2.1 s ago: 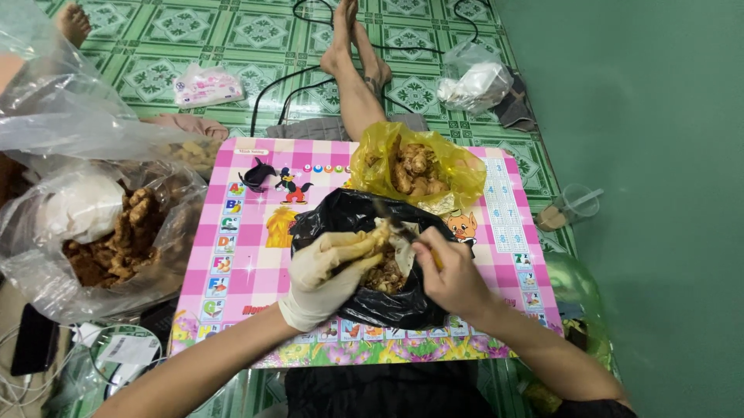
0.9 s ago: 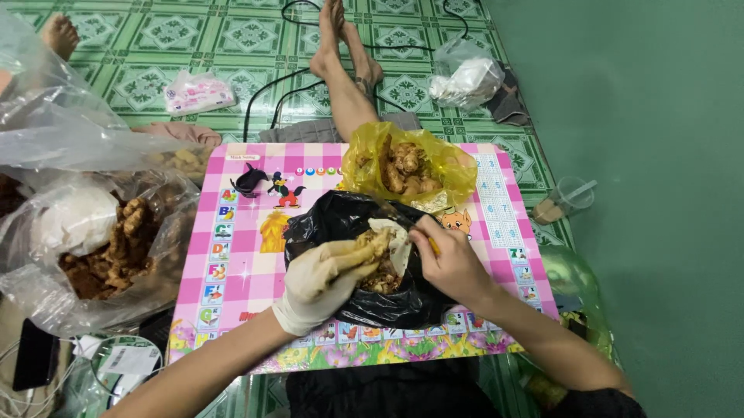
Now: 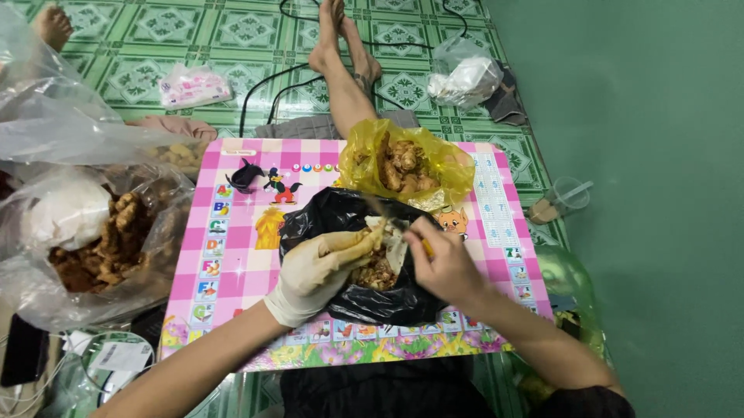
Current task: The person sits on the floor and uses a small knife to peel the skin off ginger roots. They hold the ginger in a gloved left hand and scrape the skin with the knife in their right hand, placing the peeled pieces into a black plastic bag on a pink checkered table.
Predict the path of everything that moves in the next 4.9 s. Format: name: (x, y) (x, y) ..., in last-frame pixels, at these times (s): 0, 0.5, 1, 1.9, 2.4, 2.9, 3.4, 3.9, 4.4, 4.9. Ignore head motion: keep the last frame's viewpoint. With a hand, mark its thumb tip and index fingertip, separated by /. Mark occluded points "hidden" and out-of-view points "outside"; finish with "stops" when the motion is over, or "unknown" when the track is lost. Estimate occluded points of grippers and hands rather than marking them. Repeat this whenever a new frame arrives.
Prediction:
small knife with yellow handle: (414, 235) (401, 244) (400, 246) (419, 228) (419, 229) (415, 237) (396, 247) (395, 244) (414, 238) (395, 244)
knobby piece of ginger root: (369, 239) (365, 244) (363, 246) (371, 244) (365, 233) (355, 225) (357, 234) (358, 237) (356, 230) (347, 225)
left hand: (355, 259)/(366, 241) (355, 260)/(363, 244) (364, 263)/(371, 247) (356, 278)/(378, 249) (371, 246)/(357, 221) (365, 238)/(349, 207) (374, 242)/(357, 228) (370, 245)/(353, 240) (368, 238)/(352, 231) (364, 232)/(348, 227)
right hand: (407, 239)/(408, 244) (402, 247)/(404, 252) (404, 251)/(404, 249) (423, 217)/(418, 232) (425, 222)/(425, 237) (404, 235)/(411, 243) (392, 251)/(400, 257) (394, 249)/(397, 255) (413, 241)/(412, 242) (401, 252)/(400, 242)

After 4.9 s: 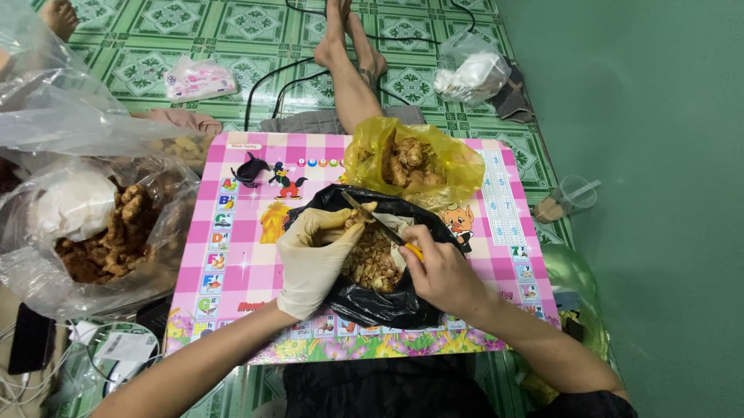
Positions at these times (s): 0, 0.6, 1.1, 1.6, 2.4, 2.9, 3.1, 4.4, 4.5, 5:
small knife with yellow handle: (400, 242) (406, 234) (416, 221) (407, 229) (398, 240) (464, 263) (519, 287) (444, 213) (426, 220) (408, 221)
knobby piece of ginger root: (352, 222) (362, 227) (350, 228) (353, 243) (336, 242) hidden hidden (364, 214) (362, 211) (357, 224)
left hand: (369, 229)/(353, 223) (372, 236)/(355, 232) (365, 230)/(353, 225) (362, 235)/(365, 230) (349, 228)/(356, 224) (429, 240)/(429, 236) (484, 257)/(477, 250) (373, 225)/(378, 199) (365, 223)/(369, 199) (358, 238)/(352, 214)
right hand: (406, 250)/(404, 240) (406, 243)/(405, 236) (416, 230)/(417, 223) (415, 240)/(412, 205) (386, 258)/(390, 253) (473, 264)/(480, 265) (526, 310)/(537, 301) (451, 234)/(442, 231) (432, 235)/(427, 234) (412, 235)/(412, 239)

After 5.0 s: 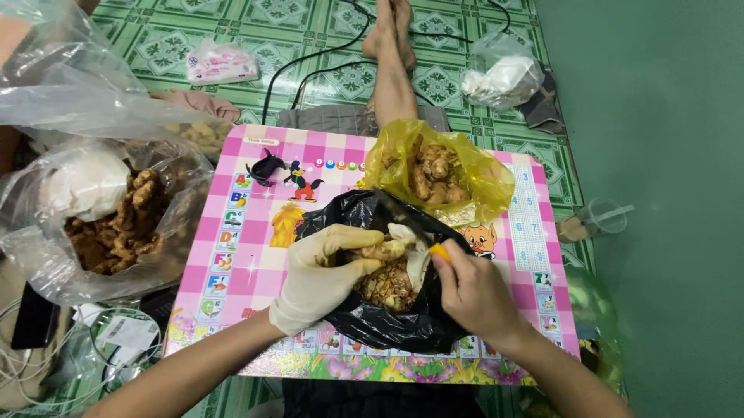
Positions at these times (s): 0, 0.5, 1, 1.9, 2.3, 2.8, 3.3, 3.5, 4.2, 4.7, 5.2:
small knife with yellow handle: (432, 245) (429, 245) (424, 250) (428, 240) (429, 240) (416, 260) (425, 248) (415, 267) (416, 260) (424, 252) (408, 257)
knobby piece of ginger root: (380, 251) (371, 242) (369, 242) (366, 249) (365, 240) (366, 235) (371, 244) (366, 238) stops
left hand: (379, 265)/(375, 241) (377, 257)/(367, 237) (380, 257)/(368, 239) (369, 266)/(362, 251) (371, 253)/(369, 230) (365, 249)/(364, 230) (371, 264)/(365, 245) (368, 259)/(360, 240) (377, 258)/(358, 239) (369, 255)/(360, 234) (373, 255)/(354, 233)
right hand: (436, 261)/(436, 265) (432, 258)/(430, 267) (429, 261)/(427, 270) (438, 257)/(434, 234) (437, 255)/(431, 250) (423, 271)/(422, 273) (431, 265)/(426, 266) (423, 276)/(420, 277) (421, 271)/(414, 277) (429, 264)/(421, 273) (415, 269)/(421, 283)

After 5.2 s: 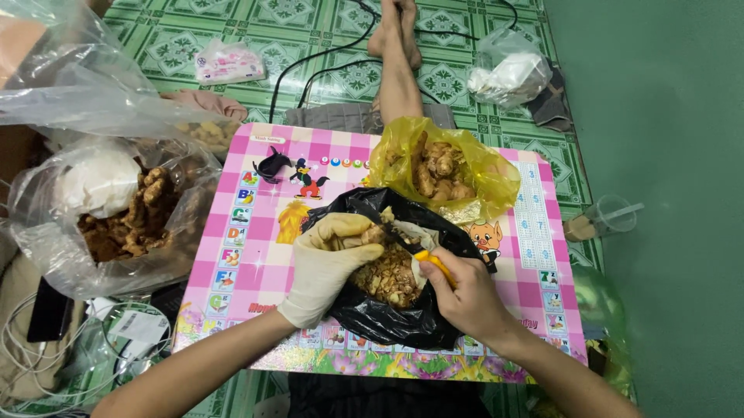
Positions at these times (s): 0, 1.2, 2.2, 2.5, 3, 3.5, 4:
small knife with yellow handle: (416, 252) (432, 243) (426, 244) (420, 255) (432, 239) (432, 243) (422, 249)
knobby piece of ginger root: (372, 233) (360, 222) (373, 236) (370, 232) (379, 231) (386, 236) (387, 251)
left hand: (381, 249)/(363, 227) (372, 235)/(353, 214) (385, 252)/(363, 236) (384, 248)/(363, 233) (390, 246)/(372, 230) (402, 255)/(385, 238) (409, 262)/(390, 246)
right hand: (423, 264)/(429, 279) (434, 256)/(440, 271) (429, 257)/(429, 272) (424, 264)/(424, 272) (438, 246)/(433, 249) (439, 252)/(438, 243) (423, 254)/(417, 226)

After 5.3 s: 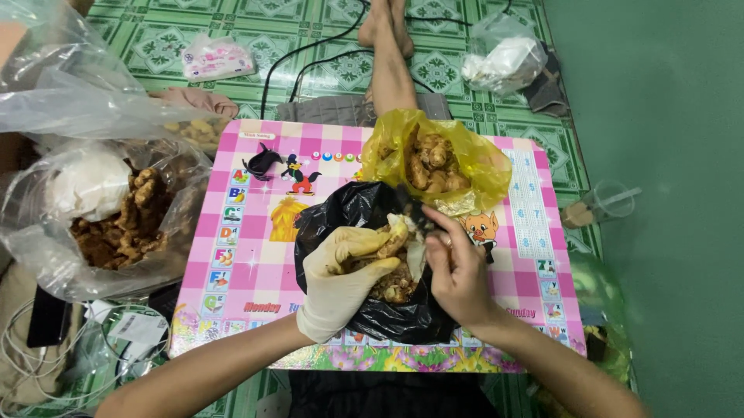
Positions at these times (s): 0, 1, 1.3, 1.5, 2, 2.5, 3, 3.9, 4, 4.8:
small knife with yellow handle: (439, 236) (433, 241) (419, 242) (427, 239) (425, 243) (416, 262) (420, 253) (429, 254) stops
knobby piece of ginger root: (391, 240) (382, 231) (385, 243) (392, 243) (371, 232) (391, 243) (384, 251) (379, 233) (381, 235) (393, 243)
left hand: (405, 262)/(384, 247) (391, 247)/(377, 221) (396, 253)/(386, 232) (399, 258)/(390, 232) (386, 237)/(379, 207) (397, 277)/(378, 262) (402, 269)/(381, 252) (385, 239)/(378, 216) (385, 243)/(376, 220) (390, 258)/(390, 228)
right hand: (433, 238)/(423, 216) (427, 241)/(417, 203) (420, 244)/(402, 212) (427, 240)/(410, 218) (429, 251)/(427, 243) (407, 266)/(401, 232) (412, 259)/(402, 234) (430, 254)/(429, 253) (427, 255)/(425, 254) (424, 254)/(426, 259)

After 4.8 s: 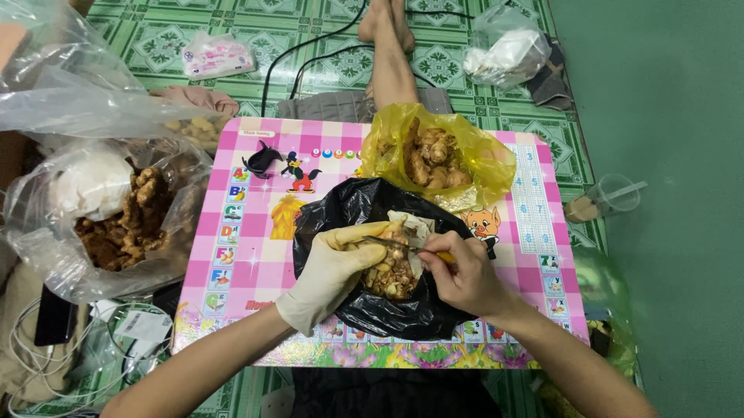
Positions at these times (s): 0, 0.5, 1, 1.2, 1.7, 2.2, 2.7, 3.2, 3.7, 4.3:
small knife with yellow handle: (427, 252) (427, 247) (451, 222) (470, 214) (448, 220) (426, 246) (420, 250) (425, 244) (414, 240) (425, 231)
knobby piece of ginger root: (389, 239) (388, 233) (375, 228) (376, 228) (376, 227) (374, 227) (377, 227) (377, 224) (370, 221) (368, 225)
left hand: (387, 254)/(386, 225) (382, 248)/(378, 234) (377, 237)/(371, 220) (377, 237)/(371, 221) (375, 237)/(370, 220) (374, 236)/(366, 219) (379, 236)/(369, 219) (377, 239)/(367, 220) (375, 232)/(369, 210) (373, 239)/(367, 212)
right hand: (420, 250)/(423, 255) (435, 245)/(432, 244) (457, 221)/(459, 225) (478, 206)/(481, 210) (453, 223)/(453, 226) (443, 245)/(425, 246) (438, 257)/(415, 250) (443, 247)/(426, 245) (417, 244)/(408, 245) (426, 237)/(419, 232)

